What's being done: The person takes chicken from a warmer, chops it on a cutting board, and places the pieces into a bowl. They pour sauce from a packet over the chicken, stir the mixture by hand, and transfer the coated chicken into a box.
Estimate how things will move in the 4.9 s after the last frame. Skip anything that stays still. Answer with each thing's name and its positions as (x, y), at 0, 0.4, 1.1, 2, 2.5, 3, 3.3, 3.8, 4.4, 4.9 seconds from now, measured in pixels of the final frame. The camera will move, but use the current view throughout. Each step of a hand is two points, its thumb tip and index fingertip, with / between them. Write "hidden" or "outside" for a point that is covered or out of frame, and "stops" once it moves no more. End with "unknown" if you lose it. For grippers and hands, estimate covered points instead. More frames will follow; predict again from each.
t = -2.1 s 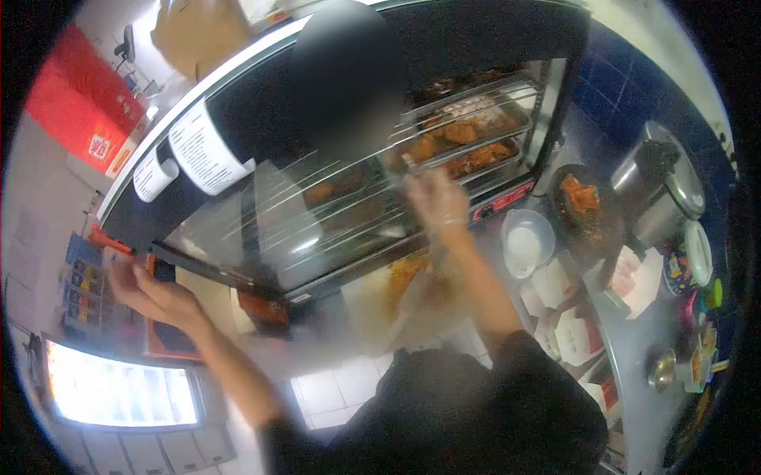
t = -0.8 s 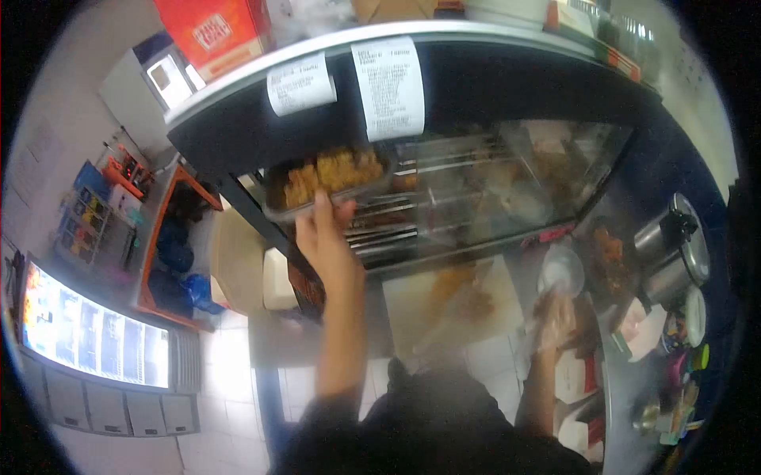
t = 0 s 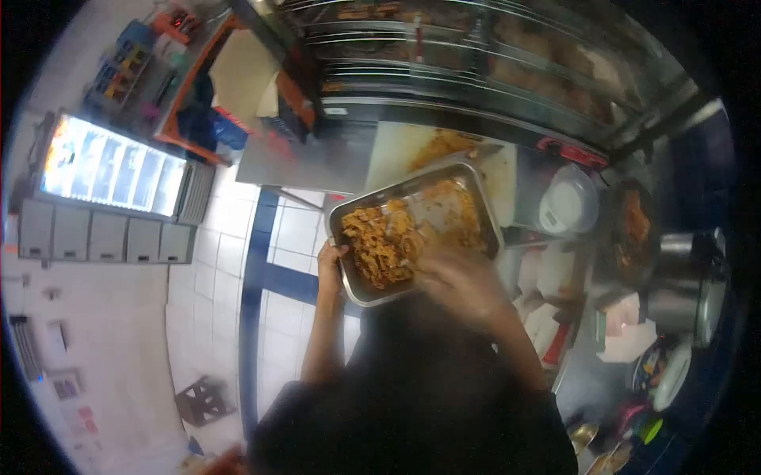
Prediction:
steel tray of fried chicken: (414, 232) (513, 265) (527, 312) (540, 272) (501, 267) (511, 215) (502, 191) (453, 175) (459, 193) (476, 185)
handful of fried chicken bits: hidden hidden hidden hidden (494, 226) (606, 158) (578, 168) stops
left hand: (345, 244)/(350, 230) (462, 235)/(470, 226) (525, 254)/(527, 254) (508, 228)/(513, 225) (474, 220)/(480, 221) (462, 181)/(469, 177) (447, 173)/(451, 165) (389, 180)/(390, 170) (395, 190)/(402, 181) (417, 177)/(421, 169)
right hand: (427, 278)/(426, 257) (494, 275)/(507, 253) (551, 301)/(559, 301) (551, 264)/(566, 236) (485, 244)/(489, 217) (594, 157)/(598, 153) (570, 165)/(574, 168) (585, 150)/(588, 145) (472, 202)/(470, 204) (489, 200)/(489, 191)

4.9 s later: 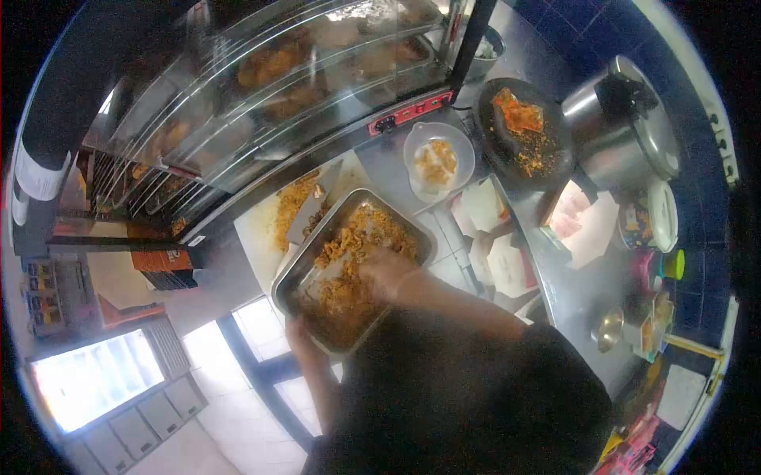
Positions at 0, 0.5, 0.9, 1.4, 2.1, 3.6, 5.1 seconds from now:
steel tray of fried chicken: (353, 270) (343, 256) (265, 289) (144, 326) (164, 354) (133, 342) hidden
steel tray of fried chicken: hidden hidden hidden hidden (122, 171) (334, 311) (273, 297)
handful of fried chicken bits: (366, 268) (442, 159) (435, 158) hidden hidden hidden hidden
left hand: (300, 313)/(301, 294) (297, 302)/(294, 282) (246, 351)/(246, 337) (166, 400)/(165, 389) (168, 410)/(166, 390) (147, 415)/(144, 389) (237, 316)/(236, 311)
right hand: (370, 284)/(366, 272) (442, 156)/(439, 152) (484, 182)/(482, 181) (320, 278)/(317, 278) (99, 132)/(100, 133) (423, 332)/(425, 295) (256, 318)/(247, 305)

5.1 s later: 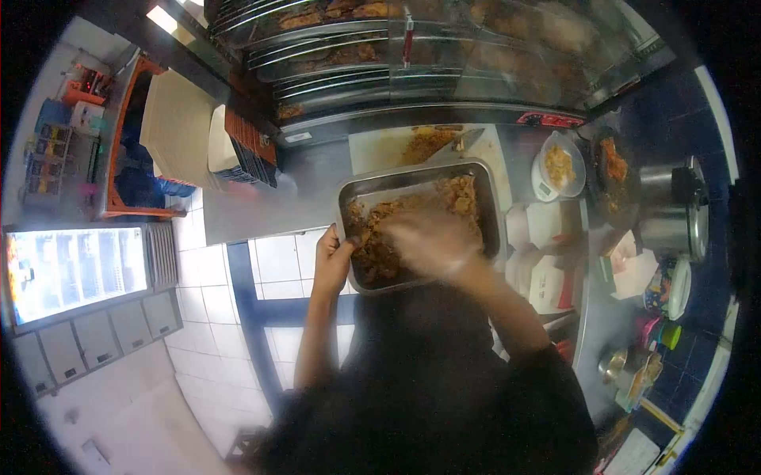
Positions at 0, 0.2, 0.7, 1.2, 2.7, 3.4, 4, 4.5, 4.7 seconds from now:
steel tray of fried chicken: (419, 226) (439, 232) (470, 232) (464, 223) (445, 214) (342, 256) (351, 251) (373, 241) (383, 238)
fried chicken piece: hidden hidden hidden hidden (469, 173) (487, 162) (481, 166) (482, 159) (487, 154)
left hand: (357, 234)/(359, 227) (373, 239)/(373, 235) (406, 232)/(409, 230) (396, 227)/(398, 218) (389, 226)/(391, 215) (294, 296)/(286, 282) (305, 299)/(295, 285) (321, 293)/(310, 279) (332, 288)/(326, 280)
right hand: (403, 241)/(395, 223) (394, 234)/(387, 221) (426, 212)/(423, 195) (519, 204)/(517, 188) (459, 179)/(461, 167) (476, 162)/(488, 151) (484, 172)/(485, 147) stops

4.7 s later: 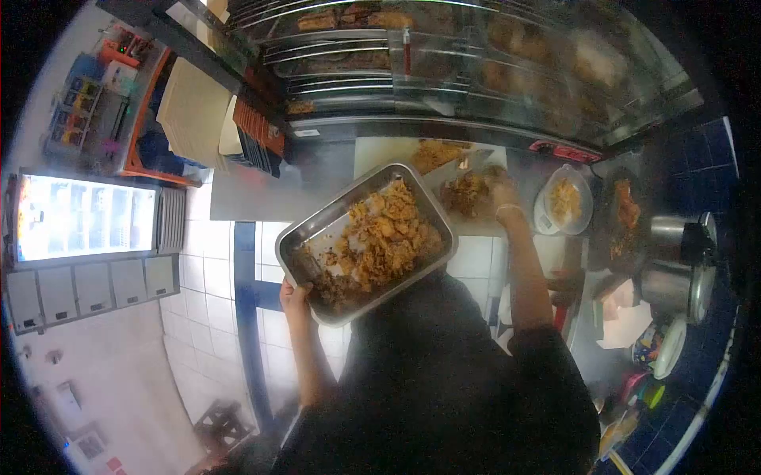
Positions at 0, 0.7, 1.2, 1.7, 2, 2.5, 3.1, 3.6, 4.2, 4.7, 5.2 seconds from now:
steel tray of fried chicken: (366, 242) (382, 245) (390, 250) (385, 252) (381, 252) (381, 253) (376, 247) (377, 249) (353, 231) (330, 241) (266, 209)
fried chicken piece: hidden hidden (417, 235) (507, 193) (489, 192) (489, 192) hidden hidden hidden hidden hidden
left hand: (309, 281)/(304, 272) (325, 277)/(321, 257) (334, 276)/(333, 262) (326, 281)/(323, 265) (323, 283)/(320, 266) (325, 278)/(324, 262) (318, 278)/(316, 267) (326, 274)/(322, 258) (299, 281)/(289, 264) (288, 297)/(278, 278) (220, 283)/(220, 256)
right hand: (482, 190)/(485, 170) (409, 224)/(407, 215) (423, 245)/(407, 222) (506, 185)/(507, 179) (452, 232)/(446, 209) (433, 238)/(435, 219) (488, 211)/(488, 200) (425, 244)/(419, 236) (421, 222)/(415, 206) outside outside

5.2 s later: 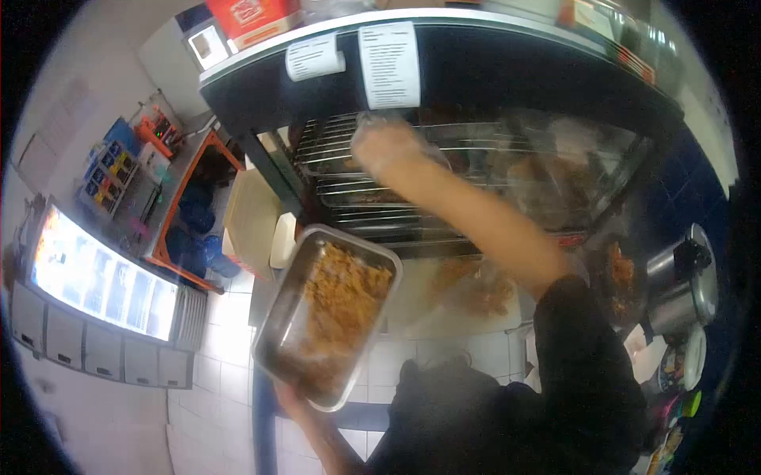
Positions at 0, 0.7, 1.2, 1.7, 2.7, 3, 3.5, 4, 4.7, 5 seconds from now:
steel tray of fried chicken: (328, 316) (341, 173) (337, 144) stops
white-handled kitchen knife: (472, 280) (472, 280) (472, 280) (460, 294) (405, 314) (378, 317) (395, 305) (400, 306) (398, 326) (401, 322)
fried chicken piece: hidden hidden hidden (506, 281) (430, 303) (402, 302) (405, 299) (403, 300) (477, 287) (563, 276)
left hand: (291, 370)/(286, 351) (334, 216)/(321, 206) (385, 212)/(390, 220) (426, 319)/(422, 309) (393, 357)/(384, 350) (373, 366)/(364, 350) (388, 357)/(382, 331) (396, 357)/(391, 334) (387, 374)/(380, 357) (389, 371)/(384, 350)
right hand: (369, 148)/(368, 137) (529, 332)/(524, 325) (514, 295)/(508, 277) (502, 287)/(508, 272) (425, 315)/(431, 300) (410, 300)/(408, 296) (410, 306)/(406, 297) (410, 303)/(407, 301) (472, 285)/(474, 276) (566, 273)/(571, 266)

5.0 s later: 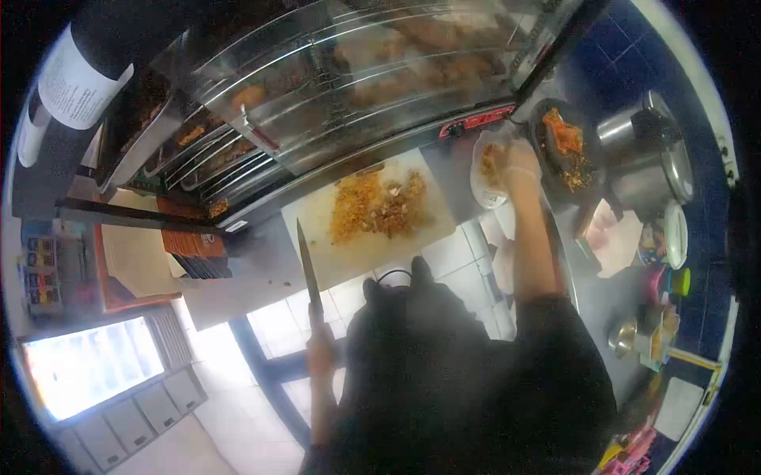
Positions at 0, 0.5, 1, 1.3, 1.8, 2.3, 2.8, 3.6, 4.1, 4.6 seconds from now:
white-handled kitchen knife: (309, 275) (327, 267) (307, 275) (313, 271) (316, 262) (327, 259) (320, 262) (316, 280) (313, 275) (306, 276)
fried chicken piece: hidden (424, 173) (320, 248) (322, 249) (318, 250) (324, 244) (315, 252) (492, 168) hidden hidden
fried chicken piece: hidden hidden hidden hidden hidden hidden hidden hidden (420, 221) (333, 246)
left hand: (325, 326)/(312, 305) (344, 322)/(326, 303) (327, 330)/(308, 312) (330, 327)/(311, 306) (336, 317)/(319, 296) (343, 317)/(327, 292) (337, 309)/(318, 285) (339, 328)/(323, 310) (335, 322)/(319, 304) (333, 325)/(318, 310)
right hand: (496, 155)/(500, 146) (414, 178)/(423, 169) (311, 247)/(311, 241) (320, 244)/(317, 241) (323, 242)/(320, 232) (336, 232)/(332, 226) (322, 232)/(311, 231) (481, 166)/(485, 153) (425, 220)/(433, 208) (332, 256)/(326, 246)

